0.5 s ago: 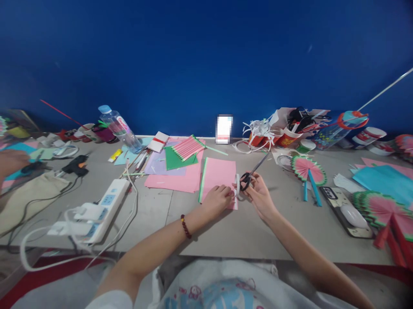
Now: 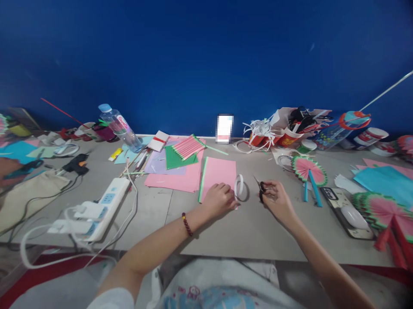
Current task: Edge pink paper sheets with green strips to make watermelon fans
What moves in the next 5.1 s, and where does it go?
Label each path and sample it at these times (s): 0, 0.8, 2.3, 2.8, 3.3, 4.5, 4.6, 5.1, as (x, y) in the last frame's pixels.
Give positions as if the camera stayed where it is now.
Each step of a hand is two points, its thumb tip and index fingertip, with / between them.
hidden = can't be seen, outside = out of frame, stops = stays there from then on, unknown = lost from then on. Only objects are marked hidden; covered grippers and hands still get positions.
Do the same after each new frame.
black-handled scissors: (261, 188) (262, 199) (257, 198) (254, 195) stops
thin, nearly empty tape roll: (239, 185) (232, 181) (235, 183) (228, 184) (229, 187) (234, 184) stops
left hand: (238, 203)/(231, 198) (235, 191)/(234, 193) (235, 195)/(235, 196) (233, 197)/(234, 184) (233, 198)/(233, 188) (234, 199)/(234, 184) stops
right hand: (259, 193)/(265, 184) (270, 205)/(266, 199) (265, 201)/(261, 197) (262, 198)/(258, 194) stops

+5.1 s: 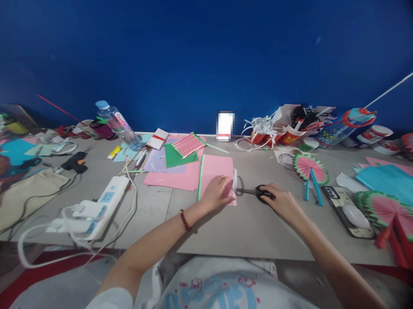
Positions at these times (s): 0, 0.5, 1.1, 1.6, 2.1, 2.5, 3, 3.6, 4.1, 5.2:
left hand: (234, 198)/(234, 181) (234, 199)/(234, 183) (235, 199)/(234, 181) (235, 199)/(234, 179) (233, 200)/(234, 185) (234, 199)/(236, 183) (235, 204)/(234, 183) (240, 194)/(238, 166) (237, 193)/(238, 174) (239, 197)/(238, 174)

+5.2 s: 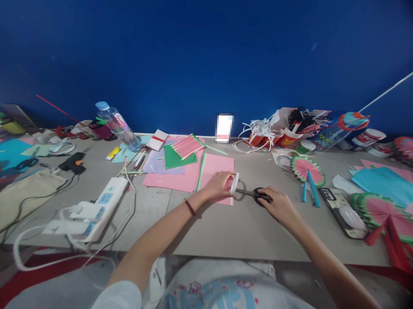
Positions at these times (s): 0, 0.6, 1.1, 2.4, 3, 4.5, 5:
black-handled scissors: (254, 194) (254, 194) (252, 194) (246, 193) (257, 182) stops
thin, nearly empty tape roll: (235, 183) (235, 183) (235, 184) (235, 185) (229, 178) (226, 171) (231, 167)
left hand: (238, 198)/(236, 175) (237, 198)/(237, 175) (238, 198)/(237, 175) (236, 197)/(238, 175) (235, 184)/(235, 174) (229, 176)/(230, 170) (230, 175)/(229, 176)
right hand: (259, 197)/(257, 194) (259, 198)/(257, 195) (258, 199)/(256, 194) (251, 196)/(250, 194) (261, 187)/(262, 186) (242, 191)/(233, 189) (233, 175)/(233, 176)

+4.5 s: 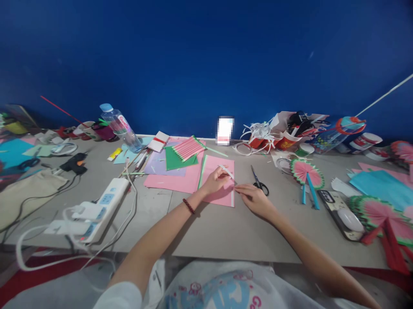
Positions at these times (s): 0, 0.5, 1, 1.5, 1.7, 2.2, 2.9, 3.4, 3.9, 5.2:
thin, nearly empty tape roll: (226, 173) (232, 169) (267, 167) hidden hidden hidden hidden hidden hidden hidden
white double-sided tape roll: (243, 149) (243, 149) (243, 149) (243, 148) (243, 149) (244, 154) (224, 161) (235, 156) (234, 155) (252, 149)
pink paper sheet with green edge: (217, 180) (217, 180) (217, 180) (223, 179) (226, 177) (226, 179) stops
left hand: (229, 178)/(231, 172) (231, 176)/(230, 178) (231, 189)/(234, 188) (232, 194)/(239, 194) (234, 194)/(240, 195) (229, 177)/(231, 173) (218, 163)/(218, 172) (219, 161)/(221, 163) (224, 156)/(227, 156) unknown
right hand: (242, 193)/(233, 191) (233, 177)/(233, 178) (264, 168)/(261, 167) (245, 157)/(241, 153) (246, 154)/(244, 155) (245, 152)/(243, 152) (234, 166)/(231, 168) (243, 161)/(241, 162) (242, 162)/(237, 163) (251, 149)/(247, 151)

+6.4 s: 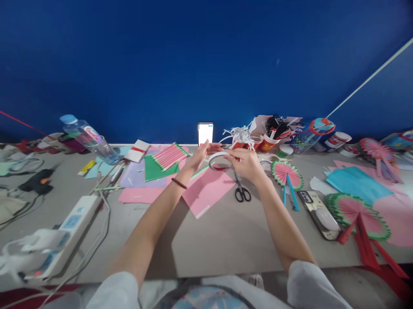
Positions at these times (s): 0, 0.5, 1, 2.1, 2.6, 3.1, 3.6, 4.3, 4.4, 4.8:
white double-sided tape roll: (221, 161) (212, 167) (206, 173) (204, 169) (213, 167) (203, 164) (209, 161) (207, 161) stops
left hand: (213, 141)/(223, 148) (207, 169)/(210, 173) (209, 171)/(196, 177) (199, 160)/(202, 168) (203, 167)/(211, 173) (207, 170)/(211, 171) (206, 169)/(199, 158) (206, 170)/(201, 162) (206, 171)/(201, 162) (208, 174)/(206, 172)
right hand: (225, 156)/(221, 154) (218, 163)/(212, 163) (244, 153)/(247, 159) (209, 172)/(211, 169) (218, 158)/(224, 156) (206, 177)/(205, 163) (208, 173)/(206, 174) stops

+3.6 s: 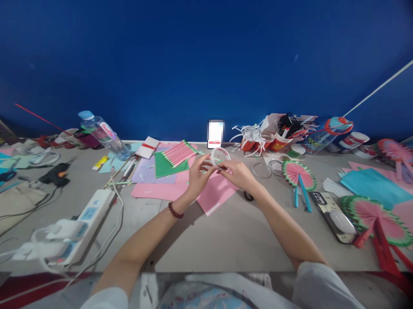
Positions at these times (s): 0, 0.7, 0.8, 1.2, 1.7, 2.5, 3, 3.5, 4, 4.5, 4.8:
white double-sided tape roll: (221, 159) (219, 159) (219, 158) (218, 158) (219, 158) (219, 158) (219, 158) (218, 158) (223, 161) (230, 165) (228, 172)
left hand: (218, 166)/(210, 155) (218, 168)/(213, 159) (219, 168)/(214, 160) (221, 171)/(219, 169) (220, 170)/(219, 164) (220, 170)/(219, 165) (219, 170)/(219, 169) (218, 170)/(218, 164) (212, 163)/(213, 164) (207, 159)/(208, 160) (203, 157)/(203, 157)
right hand: (220, 170)/(217, 172) (220, 171)/(218, 173) (219, 171)/(219, 173) (220, 173)/(219, 174) (221, 173)/(217, 173) (222, 174)/(219, 174) (220, 173)/(219, 174) (220, 173)/(219, 174) (220, 169)/(219, 165) (220, 163)/(227, 160) (224, 167)/(227, 171)

